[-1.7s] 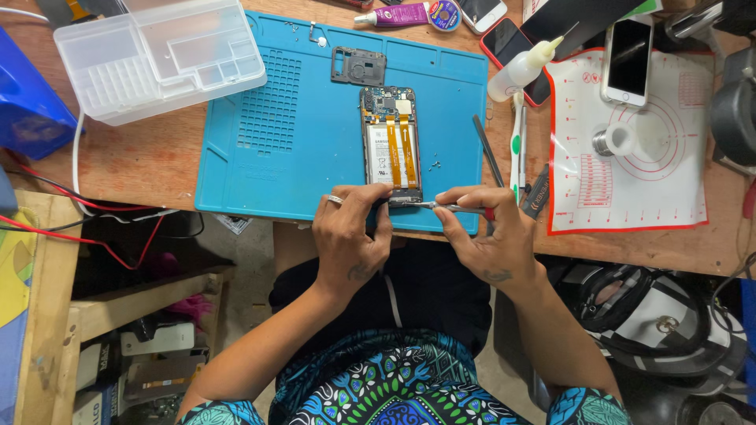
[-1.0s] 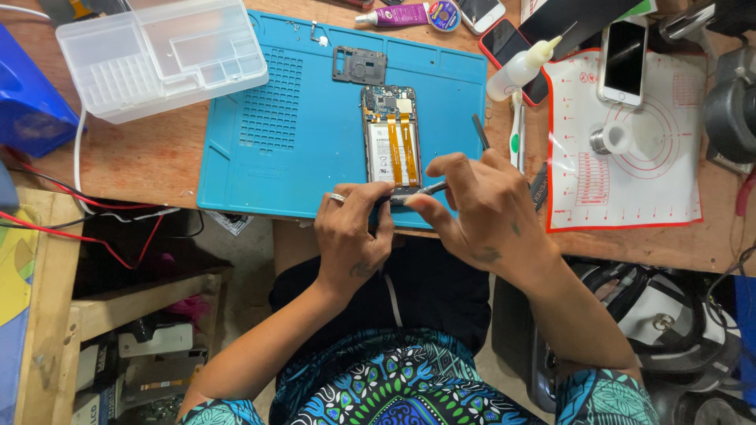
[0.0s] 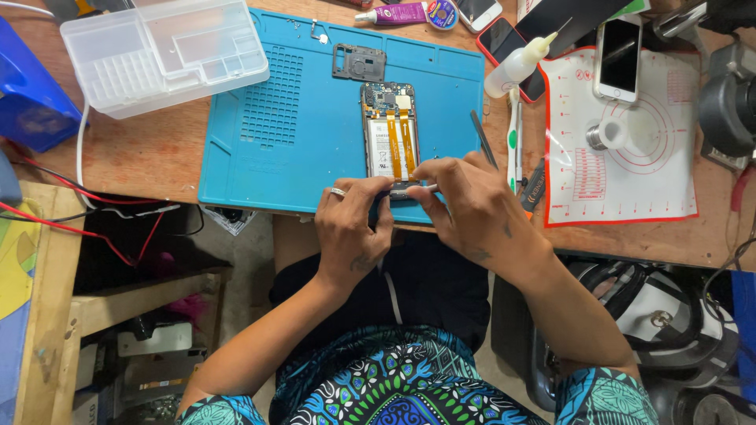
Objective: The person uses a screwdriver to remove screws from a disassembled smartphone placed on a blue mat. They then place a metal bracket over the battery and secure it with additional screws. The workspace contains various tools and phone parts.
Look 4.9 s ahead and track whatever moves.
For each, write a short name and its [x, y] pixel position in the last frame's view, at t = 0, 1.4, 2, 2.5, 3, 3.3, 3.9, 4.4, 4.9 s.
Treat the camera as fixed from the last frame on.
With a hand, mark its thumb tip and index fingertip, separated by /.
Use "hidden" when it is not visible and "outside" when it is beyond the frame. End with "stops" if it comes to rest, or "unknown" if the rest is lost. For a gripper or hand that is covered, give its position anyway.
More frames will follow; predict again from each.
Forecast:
silver precision screwdriver with red cap: [430, 188] [485, 150] [491, 161] [449, 181] stops
left hand: [387, 197]/[388, 180] [388, 191]/[390, 174] [387, 187]/[386, 171] [374, 199]/[378, 161] [374, 197]/[378, 161] [382, 198]/[381, 162] [399, 195]/[390, 189] stops
right hand: [404, 192]/[421, 168] [472, 152]/[499, 137] [478, 167]/[509, 152] [443, 186]/[470, 167] [441, 185]/[467, 167] [443, 185]/[468, 166] [451, 184]/[474, 166] [449, 184]/[474, 165] [442, 191]/[470, 167]

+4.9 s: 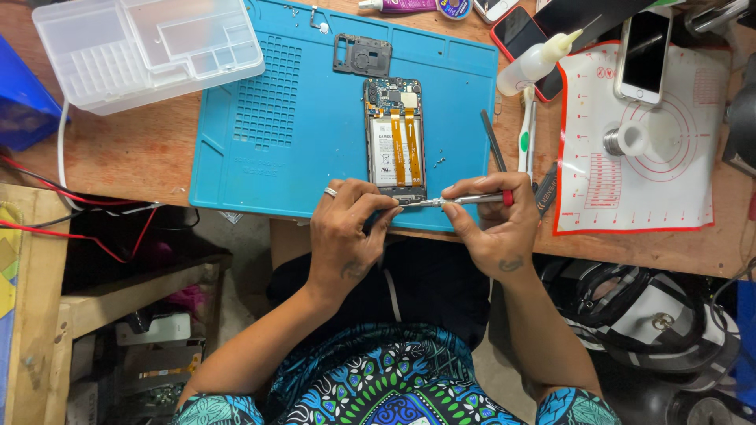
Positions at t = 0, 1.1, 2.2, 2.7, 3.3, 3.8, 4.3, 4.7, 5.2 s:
silver precision screwdriver with red cap: [458, 201] [418, 200] [416, 199] [404, 196] [490, 163] [490, 167] [453, 196] [441, 196] [441, 197]
left hand: [399, 209]/[390, 204] [388, 211]/[383, 197] [389, 211]/[383, 196] [389, 209]/[384, 194] [389, 207]/[383, 196] [390, 207]/[383, 195] [382, 207]/[376, 173] stops
right hand: [450, 207]/[481, 184] [400, 214]/[418, 180] [390, 219]/[417, 183] [391, 205]/[410, 189] [471, 162]/[508, 149] [469, 165]/[504, 154] [443, 205]/[471, 187] [430, 204]/[454, 187] [431, 205]/[453, 188]

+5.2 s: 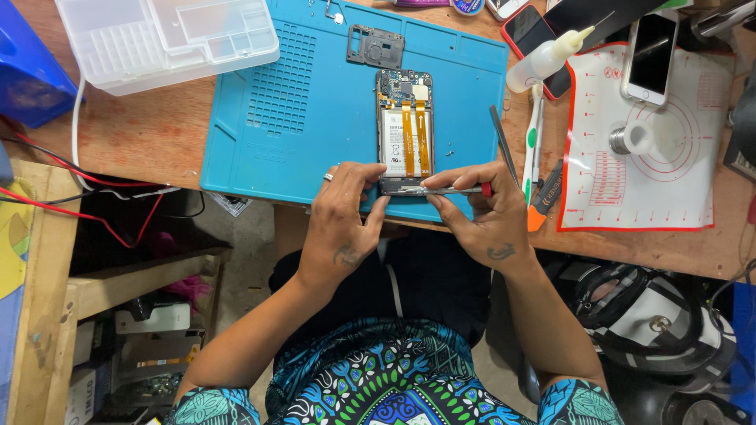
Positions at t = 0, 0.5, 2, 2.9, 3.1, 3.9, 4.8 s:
silver precision screwdriver with red cap: [446, 190] [445, 190] [406, 181] [400, 181] [400, 188] hidden [548, 137]
left hand: [387, 199]/[383, 168] [388, 198]/[383, 170] [391, 198]/[383, 171] [383, 197]/[386, 170] [386, 195]/[388, 170] [403, 195]/[395, 176] [392, 183]/[390, 168]
right hand: [436, 199]/[460, 181] [435, 196]/[458, 180] [383, 203]/[398, 159] [394, 211]/[405, 179] [377, 201]/[401, 186] [413, 211]/[406, 182] [523, 137]/[606, 109]

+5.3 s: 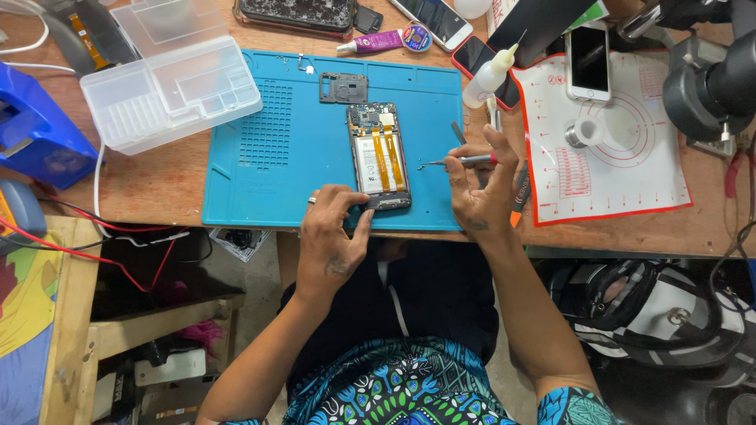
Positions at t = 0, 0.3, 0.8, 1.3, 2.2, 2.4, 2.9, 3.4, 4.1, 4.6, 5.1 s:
silver precision screwdriver with red cap: [463, 161] [467, 161] [455, 177] [421, 182] [411, 183] stops
left hand: [370, 211]/[364, 200] [370, 209]/[363, 200] [373, 209]/[364, 194] [373, 211]/[358, 181] [373, 211]/[359, 184] [373, 212]/[359, 184] [373, 211]/[359, 184] [372, 211]/[360, 191] stops
right hand: [450, 162]/[489, 130] [452, 161]/[494, 128] [444, 175]/[487, 139] [408, 189]/[441, 147] [400, 190]/[429, 148] [400, 191]/[428, 148] [398, 190]/[425, 147] [402, 188]/[429, 145] stops

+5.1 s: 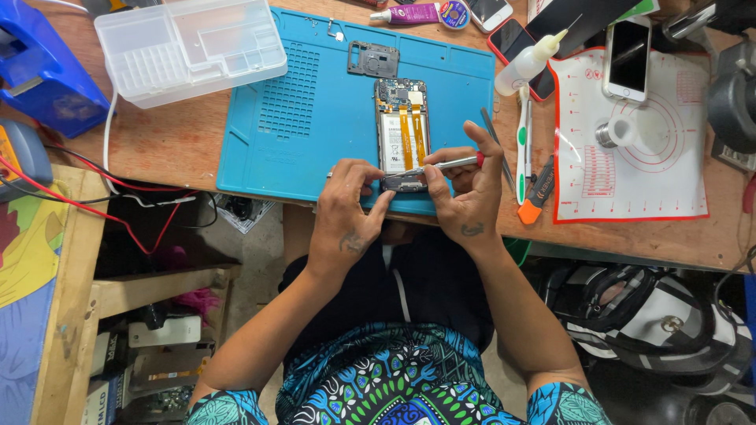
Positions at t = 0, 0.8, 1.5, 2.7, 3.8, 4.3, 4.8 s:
silver precision screwdriver with red cap: [439, 165] [440, 167] [440, 168] [441, 169] [451, 170] stops
left hand: [393, 194]/[381, 177] [393, 192]/[382, 181] [391, 193]/[380, 184] [387, 181]/[383, 178] [387, 176]/[387, 176] [393, 175]/[388, 177] [396, 173]/[389, 177]
right hand: [430, 168]/[465, 125] [428, 170]/[464, 129] [430, 174]/[464, 131] [431, 174]/[466, 131] [445, 173]/[487, 132] stops

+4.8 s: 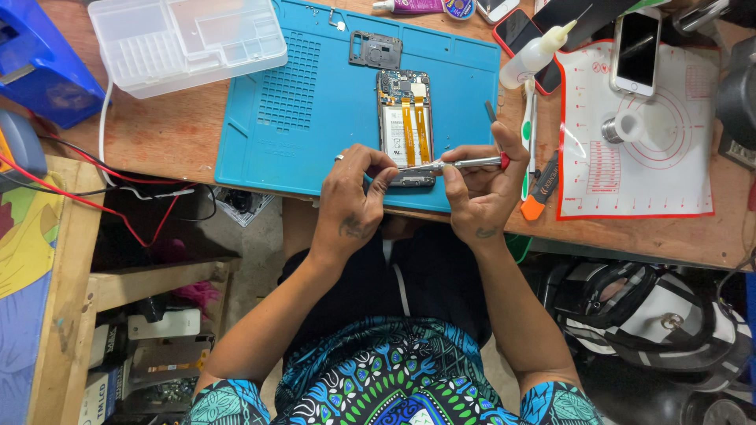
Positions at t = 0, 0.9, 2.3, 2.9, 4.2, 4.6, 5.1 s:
silver precision screwdriver with red cap: [457, 164] [458, 164] [460, 170] [456, 170] [424, 160] [405, 152] [400, 148]
left hand: [397, 168]/[390, 172] [397, 169]/[390, 172] [394, 174]/[390, 174] [394, 175]/[389, 174] [392, 188]/[379, 141] stops
right hand: [451, 167]/[496, 126] [451, 167]/[497, 128] [455, 172]/[513, 129] [446, 175]/[502, 131] [407, 173]/[429, 120] [393, 162]/[393, 125] [389, 156]/[389, 134]

